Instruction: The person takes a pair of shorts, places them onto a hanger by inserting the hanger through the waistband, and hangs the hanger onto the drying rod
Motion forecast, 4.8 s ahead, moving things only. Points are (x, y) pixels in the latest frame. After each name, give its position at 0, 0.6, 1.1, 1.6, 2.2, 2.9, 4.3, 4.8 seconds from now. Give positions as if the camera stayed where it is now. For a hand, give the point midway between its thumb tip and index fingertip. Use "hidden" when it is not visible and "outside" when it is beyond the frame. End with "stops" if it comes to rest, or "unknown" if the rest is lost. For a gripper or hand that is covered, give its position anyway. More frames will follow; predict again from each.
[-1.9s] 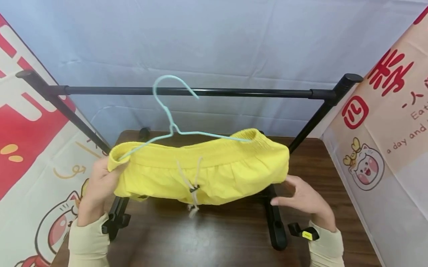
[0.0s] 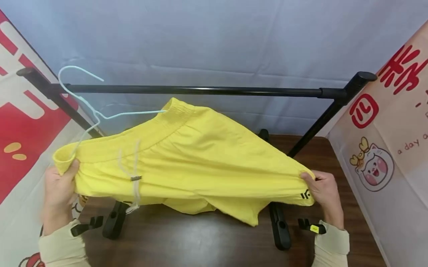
yellow shorts: (181, 167) (204, 188) (209, 189) (217, 194) (221, 199) (226, 197) (197, 170) (188, 158)
light blue wire hanger: (99, 116) (177, 136) (186, 138) (199, 149) (226, 144) (241, 147) (102, 123) (132, 108)
left hand: (87, 158) (135, 166) (140, 168) (147, 177) (167, 166) (163, 169) (98, 173) (125, 169)
right hand: (301, 178) (271, 152) (286, 151) (288, 161) (272, 174) (289, 176) (270, 186) (191, 212)

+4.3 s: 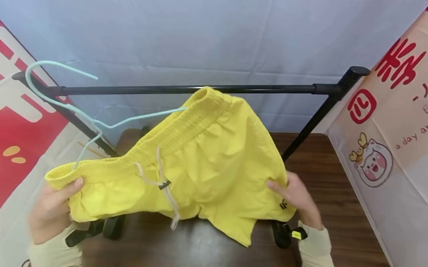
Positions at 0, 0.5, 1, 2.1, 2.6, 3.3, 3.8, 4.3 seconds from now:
yellow shorts: (194, 171) (185, 159) (180, 193) (153, 180) (136, 169) (112, 154) (124, 159) (129, 166)
light blue wire hanger: (98, 126) (127, 111) (144, 150) (105, 122) (86, 115) (58, 105) (78, 112) (86, 123)
left hand: (95, 176) (121, 171) (118, 199) (91, 186) unknown
right hand: (269, 185) (190, 212) (265, 176) (295, 136) stops

